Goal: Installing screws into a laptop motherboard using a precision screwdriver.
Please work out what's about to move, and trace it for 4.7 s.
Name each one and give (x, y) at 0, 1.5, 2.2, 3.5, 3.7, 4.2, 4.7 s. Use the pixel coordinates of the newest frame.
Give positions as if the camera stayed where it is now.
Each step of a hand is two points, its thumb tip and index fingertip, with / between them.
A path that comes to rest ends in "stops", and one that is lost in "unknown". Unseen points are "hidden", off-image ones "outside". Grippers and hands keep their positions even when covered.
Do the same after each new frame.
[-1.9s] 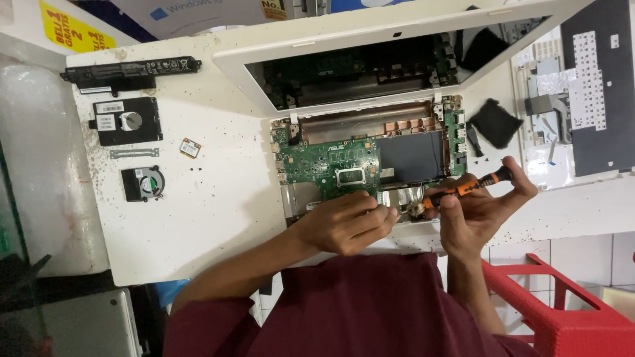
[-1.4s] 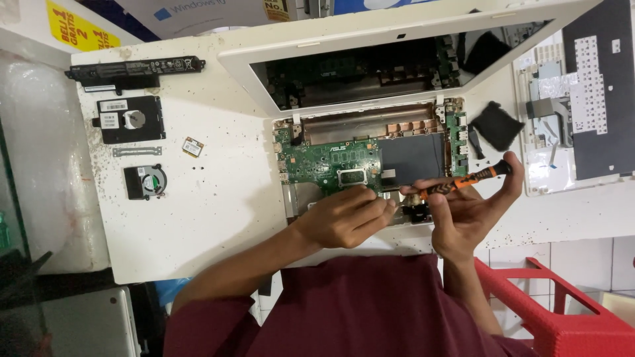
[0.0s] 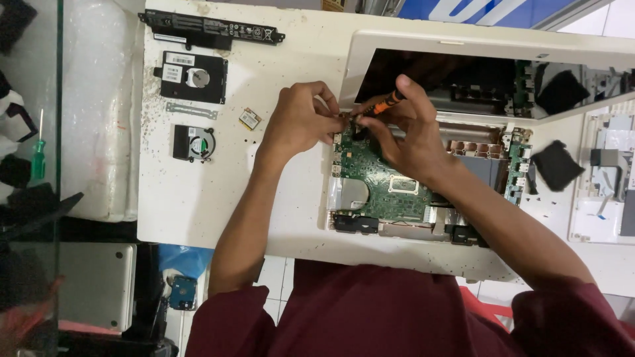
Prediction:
orange and black precision screwdriver: (379, 107) (376, 111) (414, 112) (382, 113) (378, 113) (372, 115) (370, 118)
left hand: (348, 129)/(338, 117) (350, 134)/(339, 118) (367, 138)/(366, 125) (347, 131)/(340, 122) stops
right hand: (370, 118)/(409, 73) (363, 122)/(394, 82) (387, 126)/(461, 86) (369, 125)/(409, 83) (367, 125)/(399, 86) (360, 127)/(383, 90) (357, 128)/(380, 94)

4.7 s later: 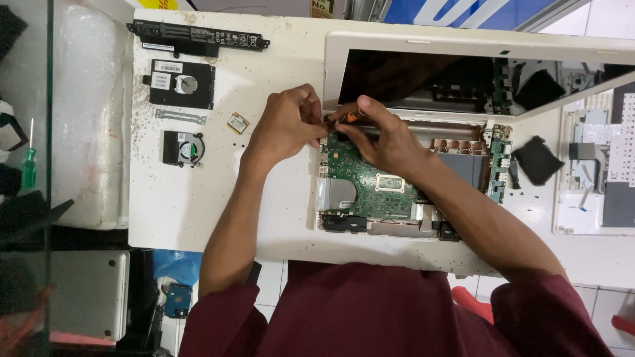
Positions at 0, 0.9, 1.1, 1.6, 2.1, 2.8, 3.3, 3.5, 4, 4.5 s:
left hand: (328, 131)/(321, 121) (335, 146)/(335, 124) (342, 134)/(338, 120) (333, 131)/(332, 124) (317, 146)/(319, 132) (313, 146)/(312, 146) (314, 148)/(315, 142) (311, 146)/(314, 140) (318, 154)/(322, 147) (314, 148)/(314, 144)
right hand: (340, 128)/(358, 93) (356, 129)/(335, 127) (355, 123)/(342, 128) (339, 127)/(336, 125) (342, 123)/(339, 133) (345, 127)/(337, 131) (352, 129)/(347, 134) (347, 135)/(343, 137) (342, 139)/(350, 132) (325, 144)/(336, 142)

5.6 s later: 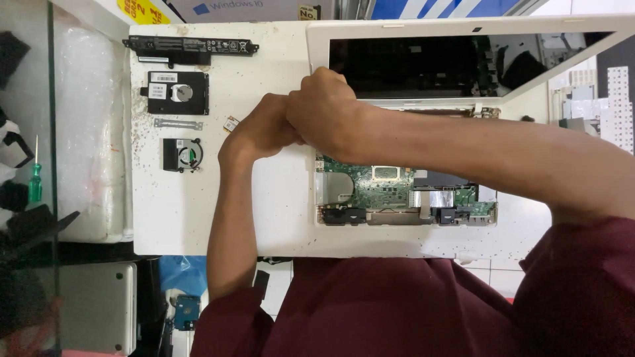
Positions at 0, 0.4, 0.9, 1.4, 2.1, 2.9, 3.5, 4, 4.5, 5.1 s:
left hand: (304, 138)/(305, 135) (300, 131)/(302, 131) (288, 123)/(290, 130) (286, 121)/(291, 129) (298, 136)/(304, 133) (305, 131)/(307, 130) (293, 127)/(306, 127) (295, 125)/(307, 124) (292, 126)/(300, 129) (288, 129)/(301, 130)
right hand: (309, 137)/(322, 122) (310, 141)/(317, 124) (314, 145)/(314, 125) (317, 140)/(315, 125) (322, 125)/(324, 125) (330, 112)/(327, 119) (332, 113)/(326, 112) (332, 122)/(324, 113) (336, 126)/(331, 119) (328, 137)/(330, 130)

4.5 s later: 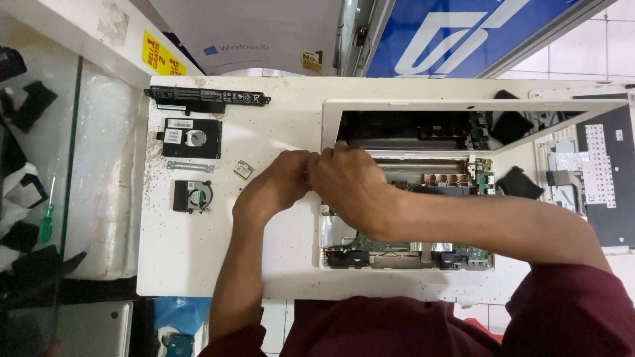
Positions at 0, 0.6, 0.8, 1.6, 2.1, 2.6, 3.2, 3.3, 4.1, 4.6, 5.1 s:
left hand: (305, 179)/(312, 181) (301, 182)/(313, 182) (303, 181)/(312, 184) (305, 181)/(316, 184) (306, 182)/(319, 183) (300, 180)/(311, 183) (316, 182)/(323, 169) (318, 184)/(325, 167) (314, 184)/(325, 169) (315, 182)/(326, 167) (314, 188)/(325, 173)
right hand: (346, 180)/(341, 174) (338, 190)/(340, 184) (333, 189)/(335, 182) (338, 182)/(342, 183) (341, 190)/(345, 191) (337, 190)/(340, 193) (337, 184)/(332, 173) (341, 185)/(332, 174) (342, 180)/(344, 180) (343, 178)/(338, 170) (341, 180)/(331, 169)

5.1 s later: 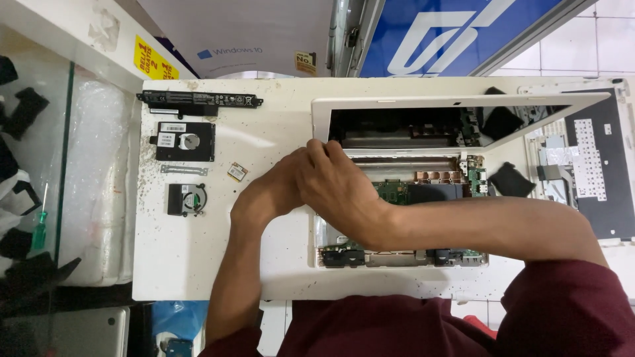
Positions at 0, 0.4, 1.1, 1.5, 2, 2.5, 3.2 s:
left hand: (306, 189)/(317, 174) (314, 184)/(321, 164) (313, 187)/(319, 169) (313, 188)/(320, 173) (311, 187)/(319, 170) (315, 187)/(319, 174) (318, 187)/(317, 181)
right hand: (333, 180)/(322, 169) (334, 183)/(323, 172) (336, 185)/(323, 171) (335, 184)/(327, 175) (334, 182)/(326, 173) (334, 180)/(333, 176) (335, 179)/(334, 175)

